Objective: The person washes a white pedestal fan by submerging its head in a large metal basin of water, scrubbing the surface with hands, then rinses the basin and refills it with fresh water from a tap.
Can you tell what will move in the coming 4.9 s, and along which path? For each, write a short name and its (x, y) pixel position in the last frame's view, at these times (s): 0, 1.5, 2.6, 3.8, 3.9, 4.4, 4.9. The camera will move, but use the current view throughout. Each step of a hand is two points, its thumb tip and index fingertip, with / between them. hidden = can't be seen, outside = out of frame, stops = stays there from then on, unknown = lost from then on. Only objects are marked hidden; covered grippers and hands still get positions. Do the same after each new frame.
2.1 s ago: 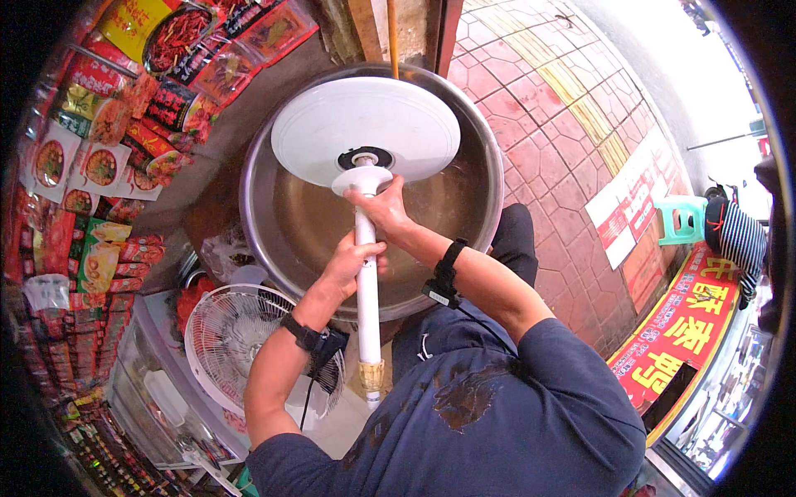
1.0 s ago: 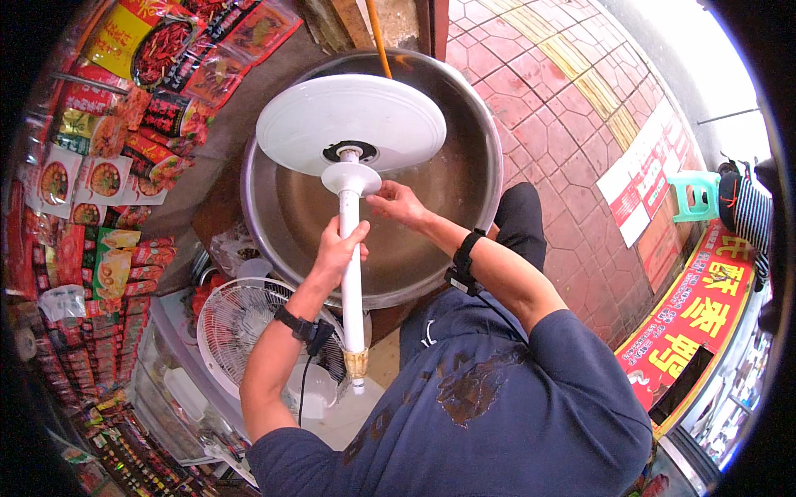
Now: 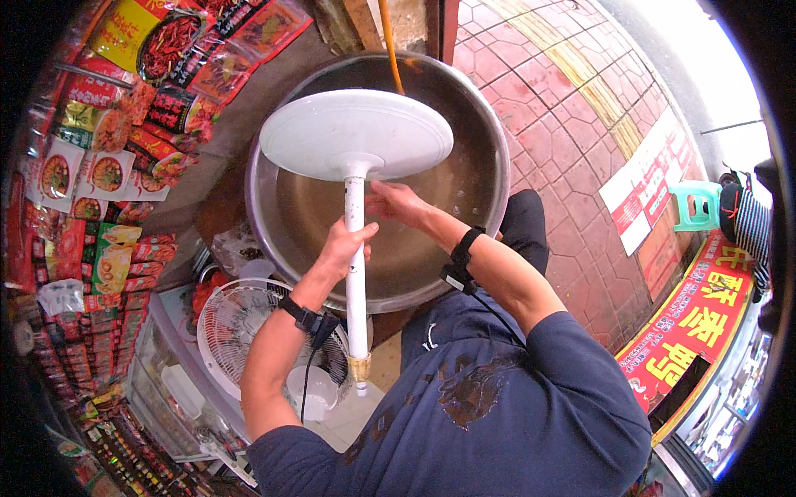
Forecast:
white fan stand with round base and pole: (354, 184) (330, 180) (317, 159) (348, 165) (345, 171) (333, 180) (327, 148)
left hand: (375, 230)/(366, 224) (358, 236)/(350, 230) (361, 185)/(357, 197) (384, 168)/(408, 182) (368, 182)/(402, 188) (443, 212)/(362, 182) (525, 281)/(475, 254)
right hand: (372, 180)/(365, 191) (375, 222)/(375, 220) (434, 192)/(429, 194) (349, 192)/(367, 206) (345, 197)/(358, 211) (334, 204)/(343, 210) (315, 162)/(330, 160)

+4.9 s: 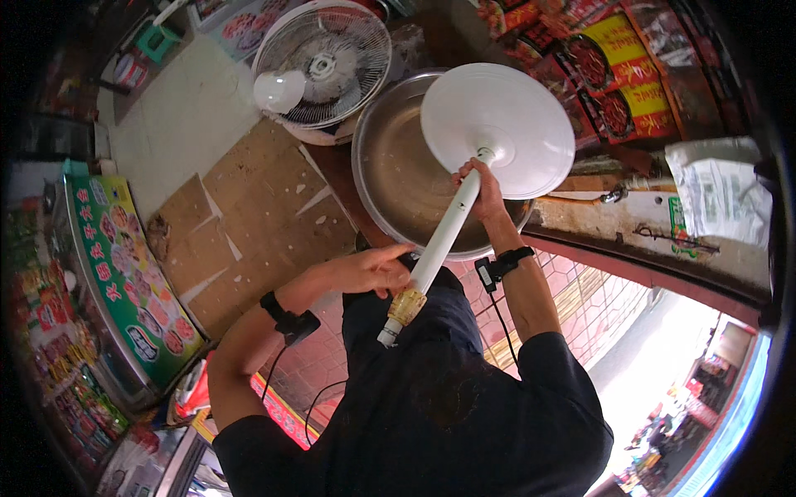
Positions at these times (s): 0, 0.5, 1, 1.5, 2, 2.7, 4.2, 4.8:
white fan stand with round base and pole: (480, 166) (491, 160) (502, 160) (491, 184) (495, 177) (491, 180) (487, 185) (494, 177)
left hand: (407, 277)/(410, 250) (404, 280)/(406, 258) (401, 283)/(390, 256) (393, 292)/(382, 264) (397, 273)/(382, 255) (392, 289)/(383, 265) (391, 299)/(384, 273) (412, 296)/(412, 271)
right hand: (473, 157)/(472, 167) (491, 156)/(491, 163) (502, 153)/(496, 163) (479, 171)/(484, 183) (489, 164)/(486, 171) (482, 168)/(491, 179) (475, 178)/(483, 185) (494, 157)/(494, 169)

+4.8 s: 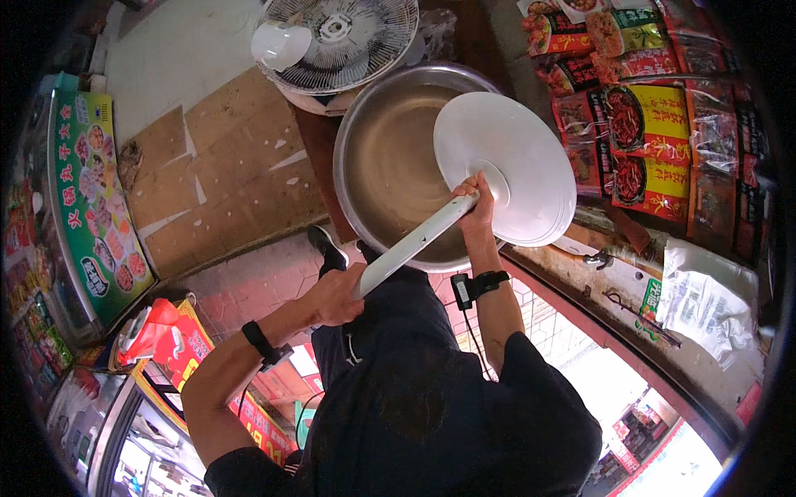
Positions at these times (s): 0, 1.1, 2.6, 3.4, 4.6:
white fan stand with round base and pole: (478, 196) (466, 198) (416, 238) (399, 175) (408, 160)
left hand: (359, 300)/(365, 274) (349, 305)/(357, 275) (262, 310)/(264, 272) (243, 182)/(258, 149) (330, 146)/(361, 131)
right hand: (484, 172)/(480, 184) (475, 173)/(465, 184) (445, 201)/(441, 218) (431, 162)/(421, 173) (437, 153)/(427, 152)

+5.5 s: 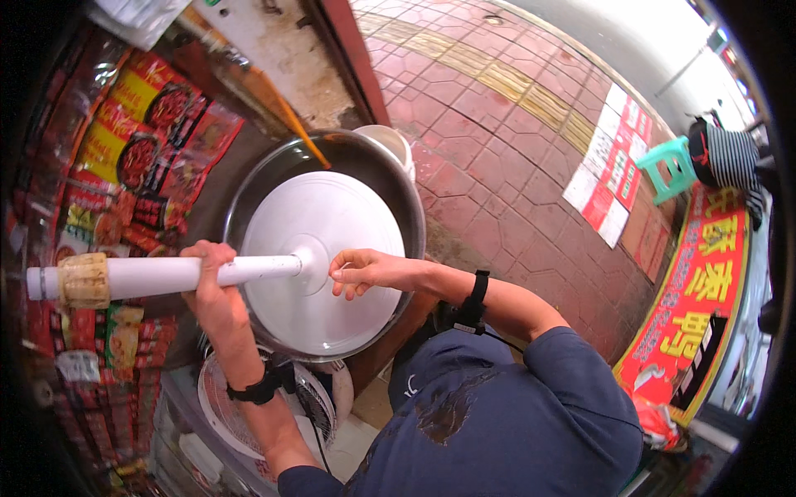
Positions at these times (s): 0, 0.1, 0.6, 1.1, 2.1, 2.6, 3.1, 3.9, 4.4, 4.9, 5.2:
white fan stand with round base and pole: (291, 265) (290, 267) (324, 276) (306, 237) (281, 224) (285, 218) (249, 241) (268, 232) (282, 224) (291, 239) (279, 249)
left hand: (210, 245)/(206, 254) (209, 242)/(207, 253) (220, 220)/(222, 236) (125, 196)/(154, 218) (203, 344)/(215, 296) (282, 300)/(254, 284) (230, 313)/(203, 316) (307, 355)/(274, 347) (267, 358)/(277, 348) (307, 361)/(303, 327) (304, 374)/(298, 329)
right hand: (336, 269)/(334, 274) (346, 266)/(343, 269) (451, 276)/(437, 275) (442, 264)/(419, 263) (352, 280)/(350, 269) (351, 262)/(349, 251) (332, 261)/(336, 241) (321, 254)/(317, 246) (325, 237)/(328, 224) (337, 238)/(341, 221) (338, 240)/(337, 222)

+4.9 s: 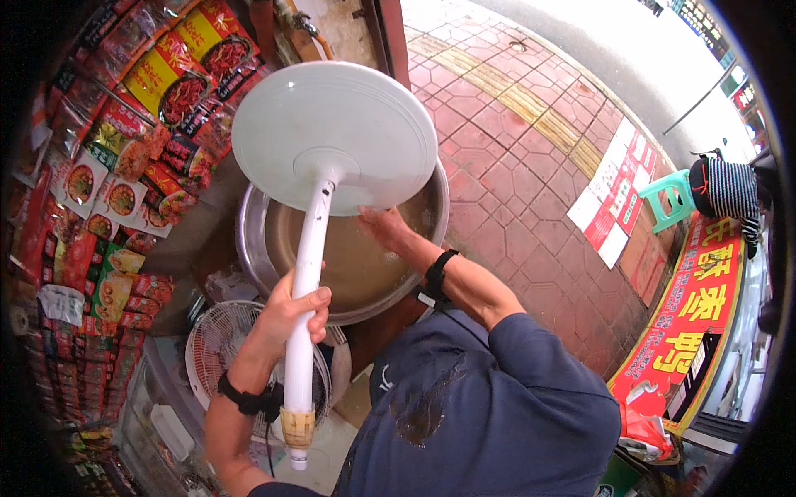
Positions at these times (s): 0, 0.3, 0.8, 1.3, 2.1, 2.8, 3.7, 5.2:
white fan stand with round base and pole: (323, 191) (311, 197) (304, 198) (314, 203) (281, 170) (315, 206) (317, 214) (322, 224)
left hand: (328, 296)/(326, 267) (322, 309)/(320, 268) (321, 317)/(315, 276) (332, 325)/(325, 282) (306, 335)/(294, 275) (327, 325)/(326, 285) (318, 306)/(330, 277) (329, 299)/(336, 278)
right hand: (360, 207)/(365, 194) (362, 207)/(362, 193) (356, 204)/(359, 197) (366, 206)/(368, 205) (354, 171)/(351, 160) (370, 208)/(377, 198) (373, 215)/(377, 223) (374, 224)/(377, 232)

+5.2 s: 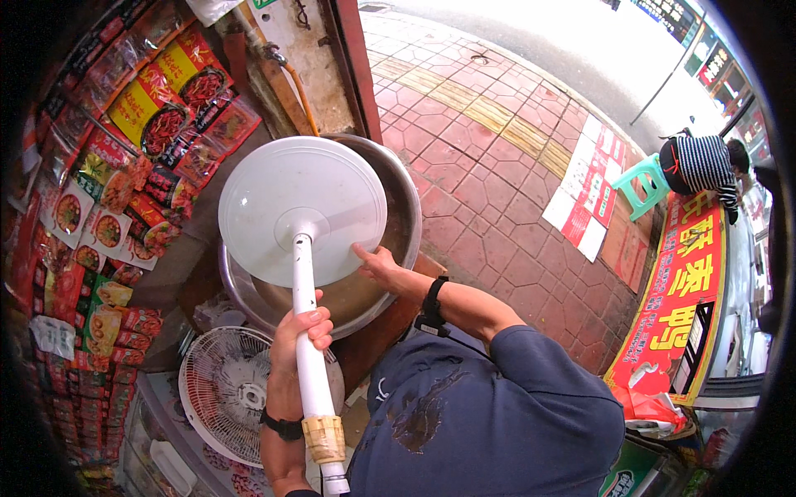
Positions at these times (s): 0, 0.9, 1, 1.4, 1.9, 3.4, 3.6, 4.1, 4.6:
white fan stand with round base and pole: (302, 245) (298, 246) (298, 247) (297, 248) (295, 245) (287, 228) (251, 191) (241, 189) (261, 201)
left hand: (314, 312)/(319, 292) (305, 310)/(317, 292) (307, 311)/(318, 292) (308, 313)/(317, 293) (308, 313)/(315, 293) (314, 315)/(309, 281) (276, 311)/(277, 272) (253, 309)/(258, 268) (285, 322)/(284, 281)
right hand: (353, 243)/(356, 251) (351, 244)/(365, 249) (352, 243)/(366, 249) (351, 244)/(367, 249) (348, 244)/(357, 250) (338, 219)/(336, 231) (332, 179)/(324, 186) (330, 172)/(317, 182) (339, 192)/(323, 204)

